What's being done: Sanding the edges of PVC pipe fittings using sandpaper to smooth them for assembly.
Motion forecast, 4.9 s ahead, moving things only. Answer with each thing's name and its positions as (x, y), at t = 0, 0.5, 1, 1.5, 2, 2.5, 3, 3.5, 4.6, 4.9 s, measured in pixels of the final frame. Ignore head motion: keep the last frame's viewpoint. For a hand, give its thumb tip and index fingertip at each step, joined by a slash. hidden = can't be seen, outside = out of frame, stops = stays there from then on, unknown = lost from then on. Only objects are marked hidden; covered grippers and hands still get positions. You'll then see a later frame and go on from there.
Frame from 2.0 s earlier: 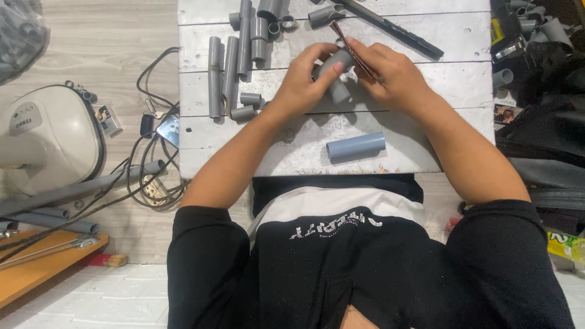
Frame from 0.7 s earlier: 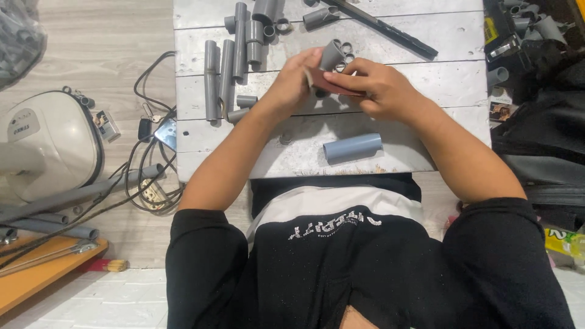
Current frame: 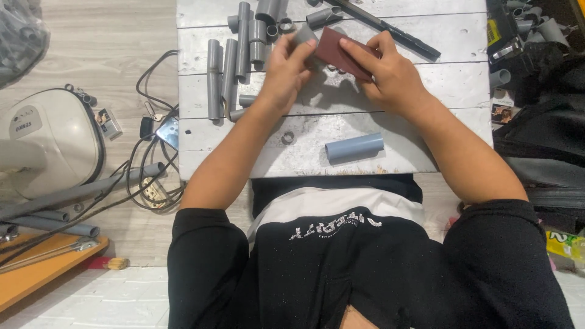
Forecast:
gray PVC elbow fitting: (306, 41) (317, 42) (314, 41) (319, 41) (320, 40) (324, 43) (325, 48) (324, 51) (321, 40) (329, 47)
folded reddish-brown sandpaper: (344, 54) (344, 49) (347, 50) (346, 50) (345, 55) (348, 48) (356, 41) (354, 45) (347, 46) (353, 42)
left hand: (313, 41)/(311, 35) (320, 43)/(311, 41) (312, 38)/(301, 28) (317, 43)/(315, 18) (320, 46)/(318, 20) (325, 52)/(318, 31) (317, 41)/(309, 47) (311, 36)/(313, 50) (309, 35)/(304, 41) (324, 52)/(317, 46)
right hand: (359, 77)/(346, 41) (355, 77)/(348, 34) (351, 74)/(350, 32) (349, 76)/(347, 36) (346, 82)/(342, 41) (353, 73)/(349, 33) (360, 67)/(361, 28) (356, 69)/(354, 31) (356, 73)/(351, 36) (362, 70)/(357, 30)

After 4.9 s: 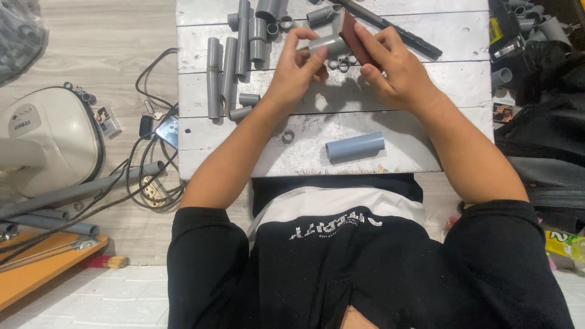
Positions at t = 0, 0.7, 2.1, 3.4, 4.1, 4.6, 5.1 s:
gray PVC elbow fitting: (331, 45) (337, 48) (335, 41) (340, 50) (322, 35) (324, 34) (329, 39)
left hand: (326, 49)/(319, 43) (337, 61)/(321, 51) (330, 54)/(322, 41) (337, 62)/(335, 47) (315, 38)/(316, 26) (320, 43)/(320, 30) (325, 46)/(324, 33)
right hand: (364, 68)/(359, 27) (361, 67)/(361, 26) (361, 72)/(359, 28) (363, 69)/(360, 28) (353, 77)/(350, 35) stops

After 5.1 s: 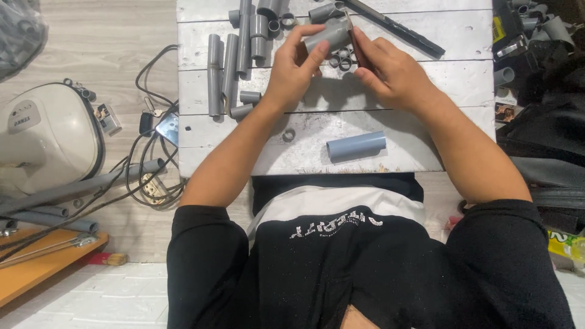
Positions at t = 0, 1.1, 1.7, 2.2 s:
gray PVC elbow fitting: (331, 37) (338, 53) (325, 35) (334, 44)
left hand: (327, 44)/(326, 31) (331, 52)/(330, 46) (319, 38)/(317, 29) (332, 53)/(329, 40)

